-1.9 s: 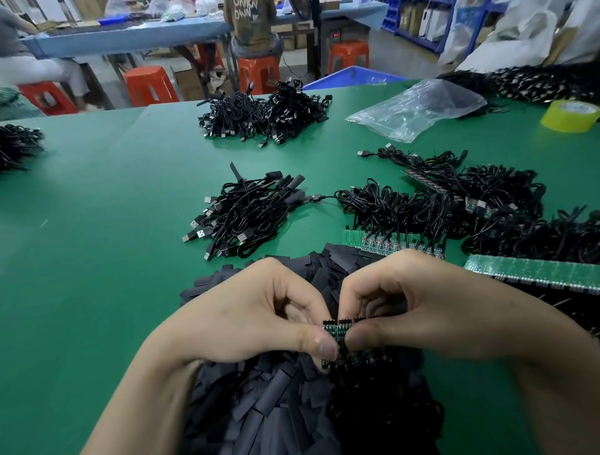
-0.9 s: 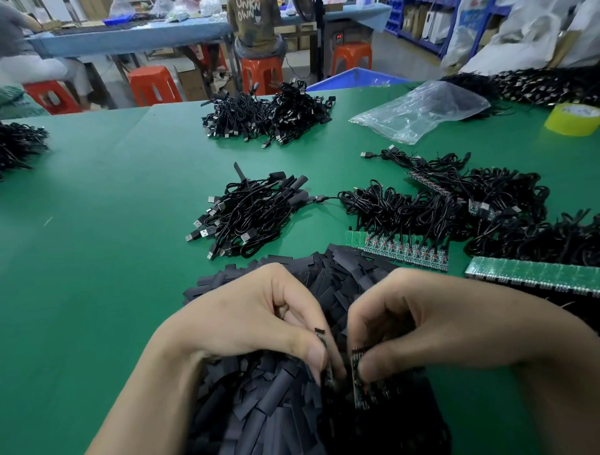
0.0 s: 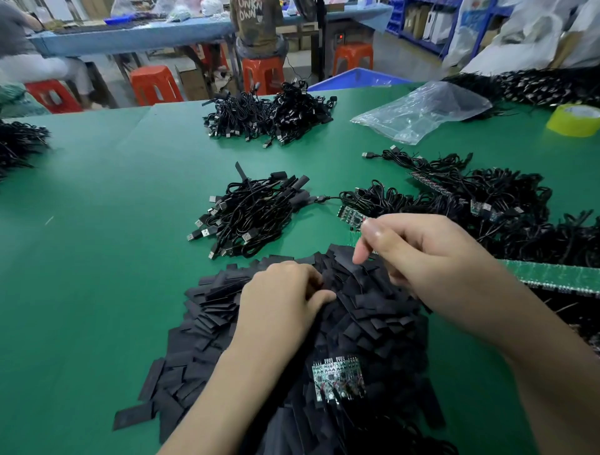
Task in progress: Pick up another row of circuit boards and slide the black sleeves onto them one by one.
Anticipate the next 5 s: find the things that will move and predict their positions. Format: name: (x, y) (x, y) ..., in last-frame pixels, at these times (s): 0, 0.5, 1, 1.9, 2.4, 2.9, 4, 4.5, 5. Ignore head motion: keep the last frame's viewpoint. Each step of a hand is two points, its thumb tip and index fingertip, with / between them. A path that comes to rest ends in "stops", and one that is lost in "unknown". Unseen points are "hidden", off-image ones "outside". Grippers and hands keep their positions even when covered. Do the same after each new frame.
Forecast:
small circuit board with black cable: (353, 218) (357, 220) (343, 237) (354, 245) (354, 249) (354, 258) (345, 243) (343, 243) (342, 247)
black sleeve: hidden hidden (334, 251) (315, 244) (320, 250) (330, 259) (330, 245) stops
left hand: (338, 289)/(321, 277) (338, 304)/(319, 291) (332, 273)/(321, 274) (322, 253)/(320, 234) (332, 261)/(327, 240) (334, 267)/(336, 245) (336, 250)/(337, 232) (335, 248)/(333, 226) (336, 248)/(337, 230)
right hand: (369, 219)/(355, 259) (360, 236)/(361, 264) (338, 244)/(343, 282) (369, 236)/(405, 279) (365, 240)/(400, 282) (356, 242)/(392, 283) (365, 237)/(368, 278) (363, 248)/(364, 276) (358, 252)/(359, 278)

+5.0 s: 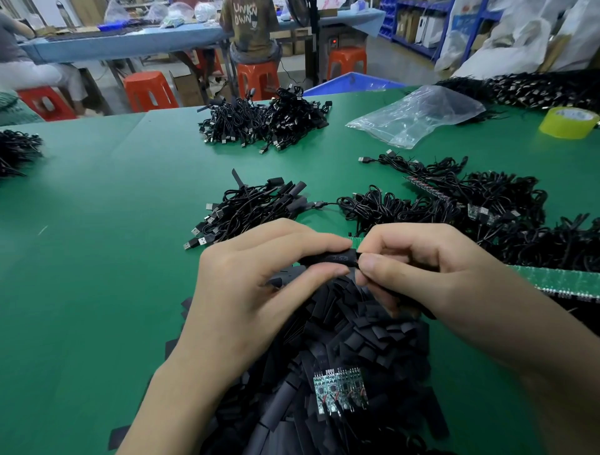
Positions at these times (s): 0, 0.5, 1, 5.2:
small circuit board with black cable: (343, 258) (345, 252) (341, 260) (345, 221)
black sleeve: (331, 259) (332, 252) (331, 259) (337, 216)
left hand: (337, 260)/(337, 241) (342, 256)/(341, 238) (343, 262)/(344, 244) (351, 242)/(324, 184)
right hand: (359, 263)/(360, 290) (364, 257)/(366, 286) (356, 264)/(367, 294) (362, 235)/(361, 262)

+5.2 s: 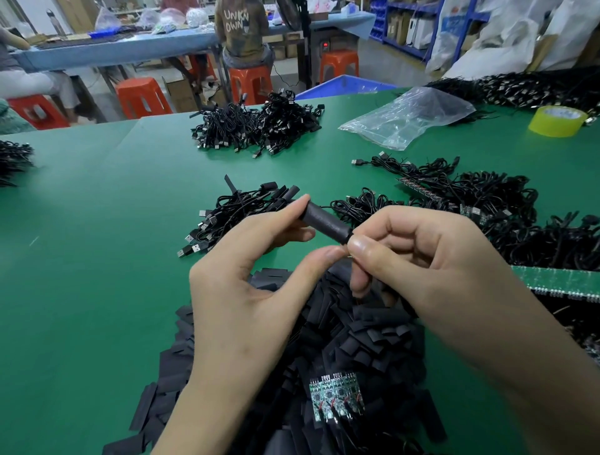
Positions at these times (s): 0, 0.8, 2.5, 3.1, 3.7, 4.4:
small circuit board with black cable: (334, 227) (322, 234) (339, 228) (276, 192) hidden hidden
black sleeve: (326, 222) (318, 230) (334, 224) (272, 187) hidden hidden
left hand: (341, 248)/(312, 190) (329, 253)/(312, 210) (326, 232)/(316, 196) (284, 209)/(310, 221) (290, 242)/(285, 253) (327, 324)/(319, 378)
right hand: (351, 241)/(351, 268) (342, 246)/(343, 260) (352, 246)/(344, 264) (330, 253)/(329, 248) (342, 301)/(347, 309) (333, 388)/(341, 373)

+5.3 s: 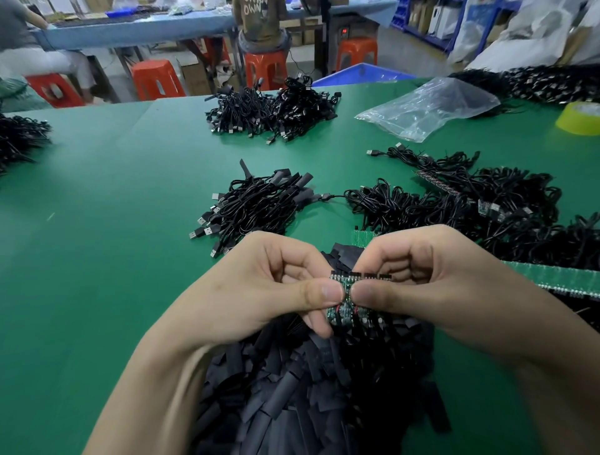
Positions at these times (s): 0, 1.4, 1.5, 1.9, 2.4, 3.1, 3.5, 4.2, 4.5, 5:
row of green circuit boards with cables: (362, 298) (394, 330) (403, 325) (457, 208) (461, 282) (326, 349) stops
small circuit board with black cable: (337, 298) (299, 290) (272, 273) (278, 262) (284, 250) (337, 225) (351, 241) (369, 222) (365, 224) (363, 239)
black sleeve: hidden hidden hidden hidden hidden hidden hidden (343, 276) (344, 275) (321, 244)
left hand: (340, 293)/(340, 302) (302, 263)/(316, 272) (277, 249)/(296, 265) unknown
right hand: (352, 300)/(353, 304) (382, 327)/(395, 333) (393, 312)/(409, 324) (468, 188)/(452, 206) (442, 264)/(427, 258) (350, 241)/(341, 270) (363, 245)/(367, 275) (356, 255)/(366, 274) (350, 255)/(366, 272) (375, 234)/(391, 278)

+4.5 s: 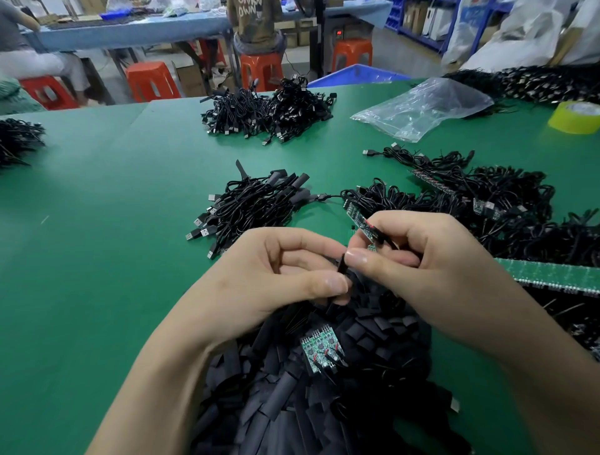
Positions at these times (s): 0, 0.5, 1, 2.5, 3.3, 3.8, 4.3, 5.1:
small circuit board with black cable: (361, 222) (359, 238) (353, 252) (344, 245) (348, 216) (343, 212) (350, 195) hidden
black sleeve: (340, 274) (317, 243) (323, 251) (332, 246) (340, 211) (337, 205) (346, 188) hidden
left hand: (338, 286)/(347, 264) (331, 260)/(322, 244) (342, 262)/(332, 246) (340, 249)/(336, 231) (341, 215)/(322, 171) (345, 222)/(308, 173) (347, 232)/(312, 170) (252, 189)/(246, 172)
right hand: (346, 254)/(362, 270) (370, 232)/(387, 276) (361, 246)/(406, 280) (371, 240)/(360, 249) (370, 227)/(362, 233) (362, 226)/(355, 240) (361, 225)/(353, 233) (422, 186)/(409, 179)

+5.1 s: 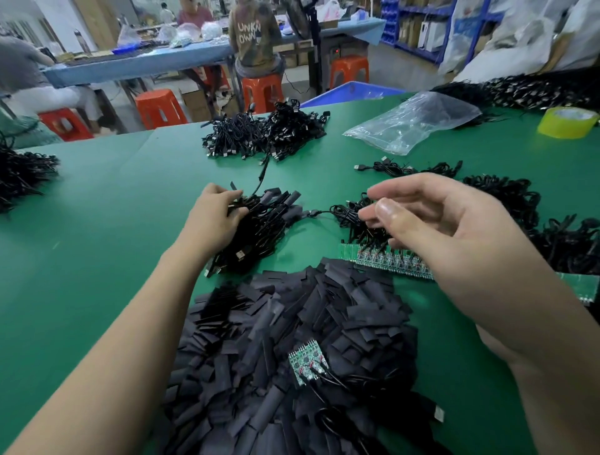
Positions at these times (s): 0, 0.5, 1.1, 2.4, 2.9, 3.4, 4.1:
row of green circuit boards with cables: (307, 361) (307, 361) (297, 383) (352, 327) (345, 397) (321, 387) (321, 387)
small circuit board with black cable: hidden hidden (290, 385) (300, 296) (300, 273) (322, 239) (343, 238)
left hand: (244, 210)/(238, 193) (289, 304)/(277, 312) (297, 346)/(295, 347) (301, 290)/(312, 293) (311, 284)/(308, 276) (316, 245)/(316, 242) (322, 311)/(302, 303)
right hand: (378, 207)/(369, 200) (320, 300)/(325, 307) (293, 379)/(306, 366) (354, 319)/(361, 321) (337, 406)/(335, 375) (311, 267)/(299, 285) (343, 246)/(349, 276)

